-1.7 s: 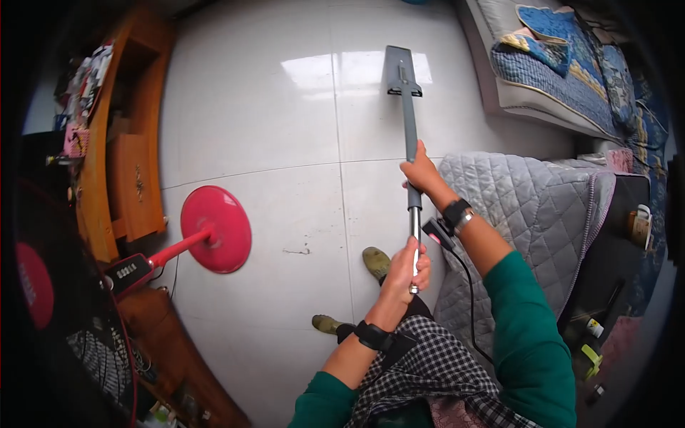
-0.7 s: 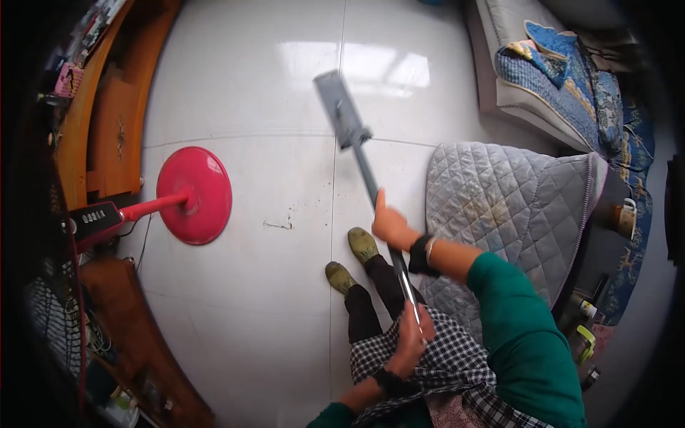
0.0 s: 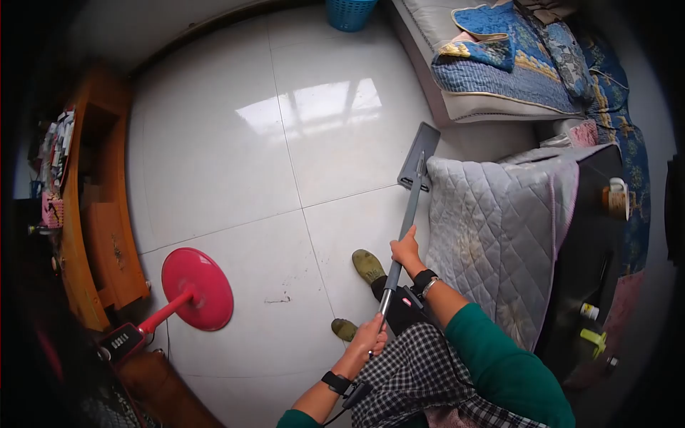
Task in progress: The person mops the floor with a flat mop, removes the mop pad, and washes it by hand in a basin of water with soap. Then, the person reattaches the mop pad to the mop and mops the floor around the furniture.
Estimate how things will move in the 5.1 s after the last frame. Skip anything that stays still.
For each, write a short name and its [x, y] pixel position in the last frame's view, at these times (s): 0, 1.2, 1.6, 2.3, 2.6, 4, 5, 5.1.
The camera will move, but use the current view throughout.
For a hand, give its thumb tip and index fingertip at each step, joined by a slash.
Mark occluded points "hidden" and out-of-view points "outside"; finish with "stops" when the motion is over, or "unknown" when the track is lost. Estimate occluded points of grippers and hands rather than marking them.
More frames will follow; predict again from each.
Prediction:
gray flat mop: [410, 214] [286, 170] [254, 244] [313, 292] [290, 199] [366, 332] [393, 365] [414, 342]
left hand: [379, 311]/[383, 327] [363, 249]/[386, 257] [351, 294]/[374, 293] [456, 321]/[473, 316] [400, 332]/[412, 326] [409, 395]/[410, 384] [429, 418]/[440, 422] [425, 406]/[433, 412]
right hand: [394, 241]/[417, 226] [312, 198]/[305, 168] [293, 260]/[274, 239] [369, 295]/[343, 280] [354, 198]/[325, 189] [392, 356]/[385, 335] [404, 385]/[405, 366] [413, 361]/[421, 341]

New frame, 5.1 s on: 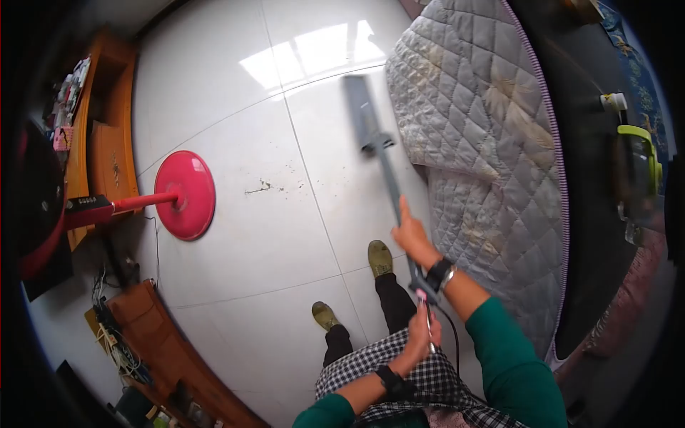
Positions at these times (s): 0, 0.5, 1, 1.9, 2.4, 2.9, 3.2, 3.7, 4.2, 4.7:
gray flat mop: [392, 184] [334, 173] [275, 296] [256, 324] [398, 272] [318, 326] [405, 301] [391, 323] [283, 346] [275, 374]
left hand: [420, 300]/[433, 313] [375, 284]/[389, 294] [368, 368]/[384, 374] [337, 393]/[350, 402] [388, 359]/[393, 372] [378, 396]/[391, 404] [403, 390]/[411, 401] [369, 400]/[373, 410] [322, 407]/[334, 416] [338, 422]/outside
right hand: [398, 225]/[406, 193] [353, 215]/[352, 184] [315, 324]/[298, 300] [292, 352]/[276, 330] [395, 298]/[410, 275] [341, 355]/[333, 333] [397, 337]/[406, 314] [381, 352]/[395, 335] [302, 366]/[297, 349] [307, 387]/[293, 372]

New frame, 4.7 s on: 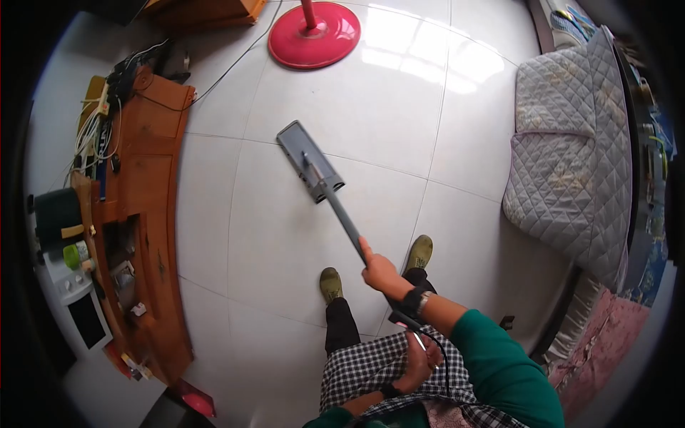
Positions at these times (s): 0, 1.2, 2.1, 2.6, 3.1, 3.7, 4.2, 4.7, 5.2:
gray flat mop: [347, 221] [325, 211] [308, 277] [355, 206] [353, 264] [365, 263] [309, 221] [347, 283] [443, 297]
left hand: [406, 328]/[426, 342] [351, 342]/[361, 341] [303, 357]/[312, 357] [331, 369]/[340, 367] [338, 378]/[346, 377] [330, 377]/[336, 379] [322, 381]/[329, 381] [318, 379]/[324, 379] [334, 379]/[339, 379]
right hand: [371, 266]/[367, 234] [369, 247]/[357, 218] [352, 295]/[342, 283] [387, 239]/[389, 230] [389, 290]/[388, 285] [402, 295]/[402, 290] [345, 246]/[344, 242] [391, 294]/[390, 292] [455, 338]/[460, 332]

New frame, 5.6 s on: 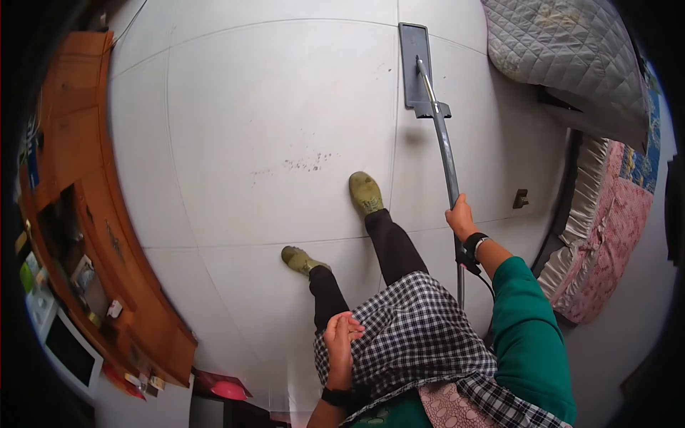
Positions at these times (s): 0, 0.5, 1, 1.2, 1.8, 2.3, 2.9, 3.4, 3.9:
gray flat mop: [446, 155] [393, 215] [359, 241] [359, 234] [349, 242] [321, 292] [306, 314] [296, 346] [284, 389]
left hand: [341, 315]/[349, 312] [298, 344]/[306, 341] [354, 346]/[359, 344] [366, 350]/[371, 347] [353, 357]/[359, 354] [326, 384]/[331, 382] [361, 380]/[377, 372] [348, 383]/[354, 379] [330, 410]/[335, 412]
right hand: [451, 207]/[460, 198] [409, 267]/[416, 258] [395, 270]/[396, 263] [401, 256]/[399, 251] [388, 269]/[387, 264] [354, 313]/[354, 307] [328, 329]/[329, 323] [316, 352]/[317, 346] [301, 387]/[300, 383]

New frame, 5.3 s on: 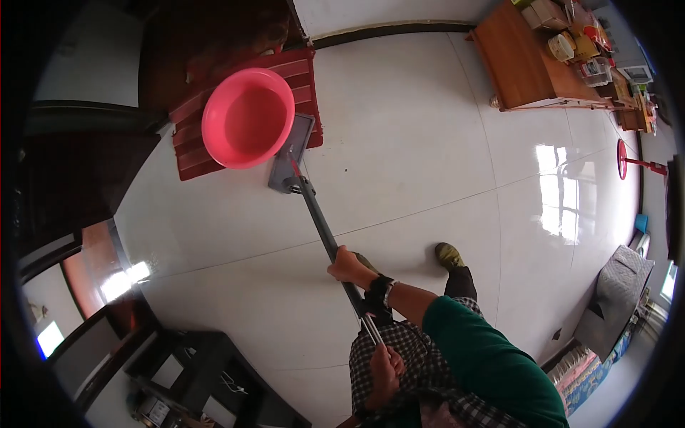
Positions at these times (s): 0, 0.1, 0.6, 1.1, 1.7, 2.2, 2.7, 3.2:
gray flat mop: [320, 223] [318, 228] [368, 257] [305, 224] [330, 242] [373, 261] [290, 268] [221, 290]
left hand: [379, 342]/[391, 350] [369, 360]/[379, 369] [343, 393]/[339, 395] [337, 360]/[348, 371] [307, 368]/[311, 376] [331, 404]/[330, 402] [285, 390]/[294, 400] [309, 414]/[305, 415]
right hand: [332, 265]/[340, 255] [325, 274]/[335, 264] [349, 303]/[362, 301] [307, 266]/[320, 261] [313, 282]/[326, 277] [342, 308]/[357, 306] [281, 310]/[294, 305] [229, 343]/[237, 335]

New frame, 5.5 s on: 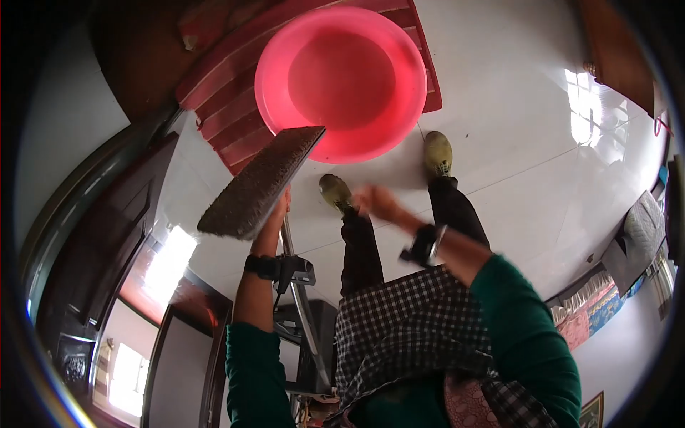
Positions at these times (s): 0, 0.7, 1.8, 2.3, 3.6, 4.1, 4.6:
gray flat mop: [284, 225] [277, 238] [139, 390] hidden hidden hidden hidden
left hand: [284, 169]/[283, 191] [266, 207]/[271, 224] [93, 357]/[112, 366] unknown
right hand: [353, 199]/[354, 199] [408, 149]/[405, 154] unknown

